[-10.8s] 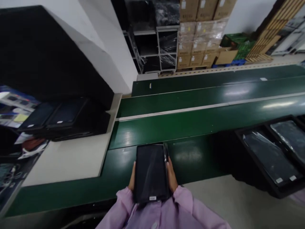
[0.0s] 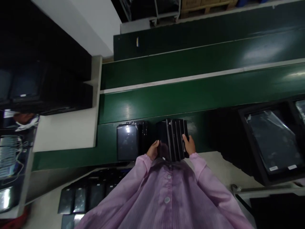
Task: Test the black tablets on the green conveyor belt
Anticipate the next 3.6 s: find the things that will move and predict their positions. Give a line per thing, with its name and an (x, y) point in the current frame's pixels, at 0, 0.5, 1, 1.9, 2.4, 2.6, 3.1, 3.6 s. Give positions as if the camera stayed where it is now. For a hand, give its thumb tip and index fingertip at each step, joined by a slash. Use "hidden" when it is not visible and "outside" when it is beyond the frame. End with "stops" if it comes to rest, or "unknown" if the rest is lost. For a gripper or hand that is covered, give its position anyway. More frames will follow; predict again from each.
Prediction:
stack of black tablets: (172, 140) (188, 140) (170, 138) (168, 143) (174, 140) (176, 139) (188, 139) (188, 139)
left hand: (160, 140)/(161, 142) (181, 142)/(178, 139) (167, 132)/(164, 128) (173, 148)/(176, 147) unknown

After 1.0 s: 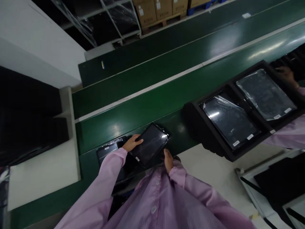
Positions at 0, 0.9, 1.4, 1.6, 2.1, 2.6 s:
stack of black tablets: (150, 144) (148, 150) (156, 145) (158, 143) (166, 140) (166, 140)
stack of black tablets: (111, 156) (111, 156) (111, 156) (111, 156) (111, 156) (110, 164)
left hand: (144, 140)/(143, 136) (152, 153)/(158, 151) unknown

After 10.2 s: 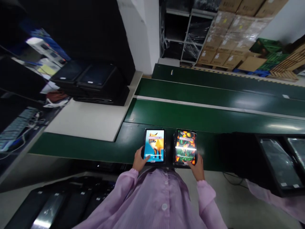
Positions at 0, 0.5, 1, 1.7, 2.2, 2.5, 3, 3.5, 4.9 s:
left hand: (149, 154)/(143, 146) (147, 158)/(144, 149) (147, 161)/(143, 151) (148, 154)/(143, 148) (148, 151)/(144, 147) (147, 151)/(144, 148) (146, 150)/(143, 148) (146, 151)/(144, 148) (148, 159)/(144, 149)
right hand: (188, 159)/(197, 152) (191, 161)/(196, 153) (191, 163)/(197, 155) (190, 157)/(197, 154) (191, 157)/(197, 154) (182, 158)/(186, 150) (189, 158)/(193, 153) (183, 157)/(185, 150) (192, 163)/(198, 156)

